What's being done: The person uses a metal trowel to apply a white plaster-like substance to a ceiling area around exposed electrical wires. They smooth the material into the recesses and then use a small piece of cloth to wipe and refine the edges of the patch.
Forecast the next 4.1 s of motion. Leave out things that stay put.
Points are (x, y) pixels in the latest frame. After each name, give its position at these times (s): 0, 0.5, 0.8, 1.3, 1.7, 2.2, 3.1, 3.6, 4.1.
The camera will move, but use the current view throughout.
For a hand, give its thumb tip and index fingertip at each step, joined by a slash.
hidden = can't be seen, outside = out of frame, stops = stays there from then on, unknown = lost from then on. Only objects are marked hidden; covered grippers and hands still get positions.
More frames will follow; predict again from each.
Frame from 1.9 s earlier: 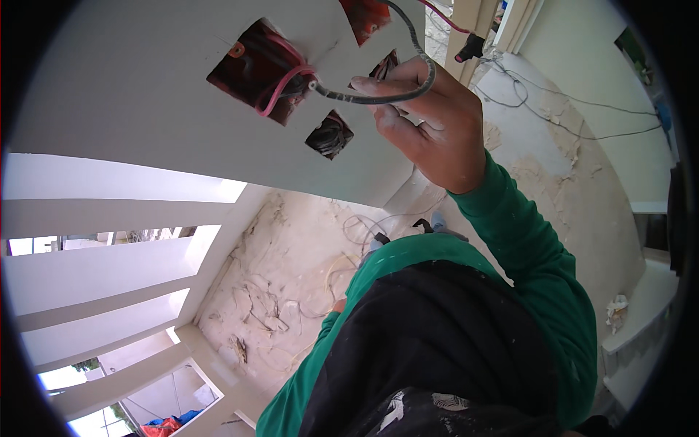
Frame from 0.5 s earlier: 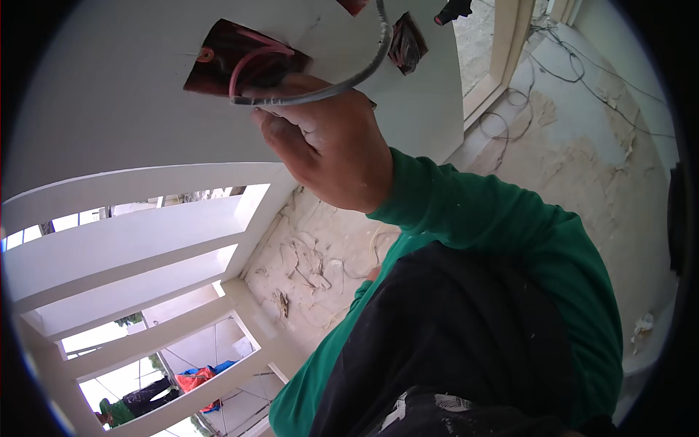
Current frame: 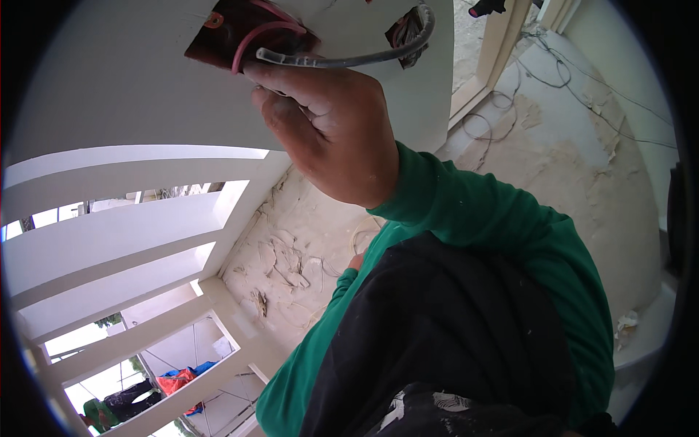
metal putty scraper: hidden hidden hidden (338, 230) (356, 223) (354, 218) (354, 207) (351, 214) (350, 228)
small folded sandpaper strip: hidden hidden (306, 85) (322, 109) (224, 79) (205, 53) hidden hidden hidden
left hand: (370, 258)/(369, 248) (376, 252)/(376, 242) (365, 242)/(367, 239) (335, 162)/(247, 108) (356, 144)/(339, 113) (365, 153)/(338, 119) (363, 148)/(332, 105) (351, 154)/(339, 123) (349, 153)/(334, 116)
right hand: (282, 101)/(264, 81) (285, 94)/(269, 66) (296, 103)/(281, 80) (324, 136)/(285, 93) (252, 101)/(225, 69) (221, 70)/(214, 53) (233, 78)/(220, 59) (255, 86)/(223, 60) (227, 101)/(206, 57)

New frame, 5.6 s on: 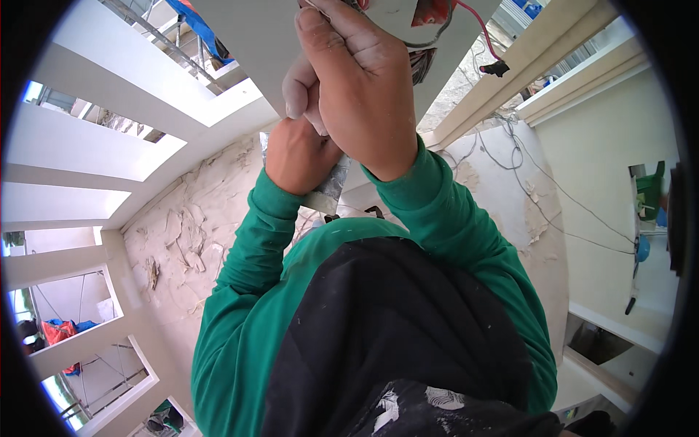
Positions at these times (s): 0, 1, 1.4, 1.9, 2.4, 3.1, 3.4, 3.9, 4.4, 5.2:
metal putty scraper: (331, 186) (310, 197) (311, 187) (302, 191) (270, 187) (261, 169) (254, 176) (248, 184) (262, 171) (267, 169)
small folded sandpaper strip: hidden hidden hidden hidden hidden (309, 46) (304, 58) (305, 71) (307, 85) hidden
left hand: (339, 137)/(333, 122) (328, 131)/(317, 95) (341, 115)/(327, 80) (312, 119)/(301, 91) (251, 98)/(265, 110) (233, 91)/(240, 121) (227, 97)/(234, 123) (211, 101)/(232, 116) (235, 92)/(244, 122) (249, 84)/(264, 113)
right hand: (302, 34)/(289, 5) (302, 57)/(285, 42) (296, 51)/(289, 32) (299, 43)/(291, 35) (315, 54)/(312, 27) (310, 71)/(313, 36) (301, 87)/(314, 44) (298, 90)/(306, 40) (312, 114)/(320, 76) (317, 61)/(318, 40)

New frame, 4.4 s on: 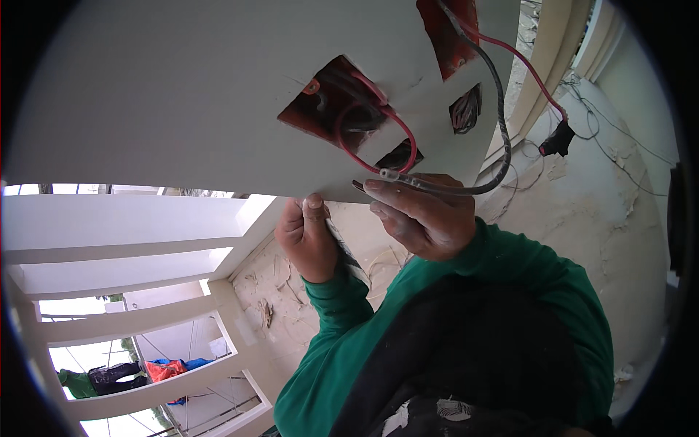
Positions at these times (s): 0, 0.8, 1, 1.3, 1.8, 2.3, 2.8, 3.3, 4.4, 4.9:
metal putty scraper: (348, 257) (353, 253) (355, 245) (362, 244) (360, 243) (361, 247) (358, 248) (362, 246) (351, 265) (400, 288)
small folded sandpaper strip: (362, 187) hidden hidden hidden hidden hidden hidden hidden (393, 198) (424, 211)
left hand: (301, 193)/(320, 212) (311, 184)/(335, 200) (312, 183)/(335, 198) (317, 182)/(339, 188) (316, 184)/(339, 189) (315, 185)/(338, 188) (312, 186)/(335, 186) (317, 186)/(341, 185) (302, 199)/(322, 211) (393, 231)/(379, 222)
right hand: (376, 209)/(369, 181) (361, 166)/(353, 141) (345, 157)/(327, 130) (358, 158)/(340, 134) (352, 155)/(338, 136) (351, 157)/(334, 134) (350, 161)/(331, 138) (351, 160)/(334, 131) (415, 211)/(404, 192) (436, 213)/(432, 200)

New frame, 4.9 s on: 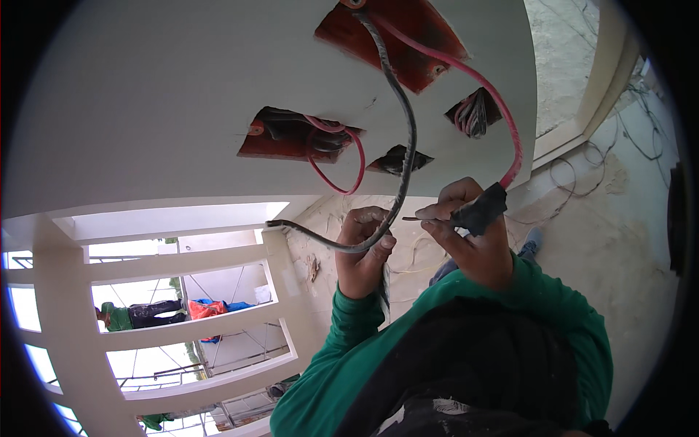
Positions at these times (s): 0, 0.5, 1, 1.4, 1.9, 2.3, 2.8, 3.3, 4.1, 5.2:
metal putty scraper: (384, 286) (415, 271) (397, 283) (415, 252) (451, 282) (470, 272) (454, 282) (471, 297) (336, 227) (320, 196)
small folded sandpaper strip: (421, 220) (404, 191) (385, 206) (350, 241) (352, 203) hidden hidden hidden hidden hidden
looped red wire: (336, 160) (336, 160) (336, 160) (336, 160) (336, 160) (336, 156) (334, 158) (333, 156) (319, 176) hidden
left hand: (388, 233)/(382, 219) (384, 191)/(387, 195) (361, 209)/(366, 213) (323, 226)/(328, 224) (336, 188)/(351, 183) (326, 150)/(364, 163) (333, 135)/(368, 137) (349, 117)/(387, 128) (320, 174)/(363, 140) (323, 155)/(352, 127)
right hand: (434, 223)/(431, 210) (452, 327)/(464, 218) (414, 308)/(410, 245) (435, 284)/(435, 254) (469, 311)/(476, 272) (491, 290)/(492, 256) (478, 299)/(480, 259) (495, 316)/(499, 287) (354, 250)/(347, 216) (334, 211)/(329, 181)

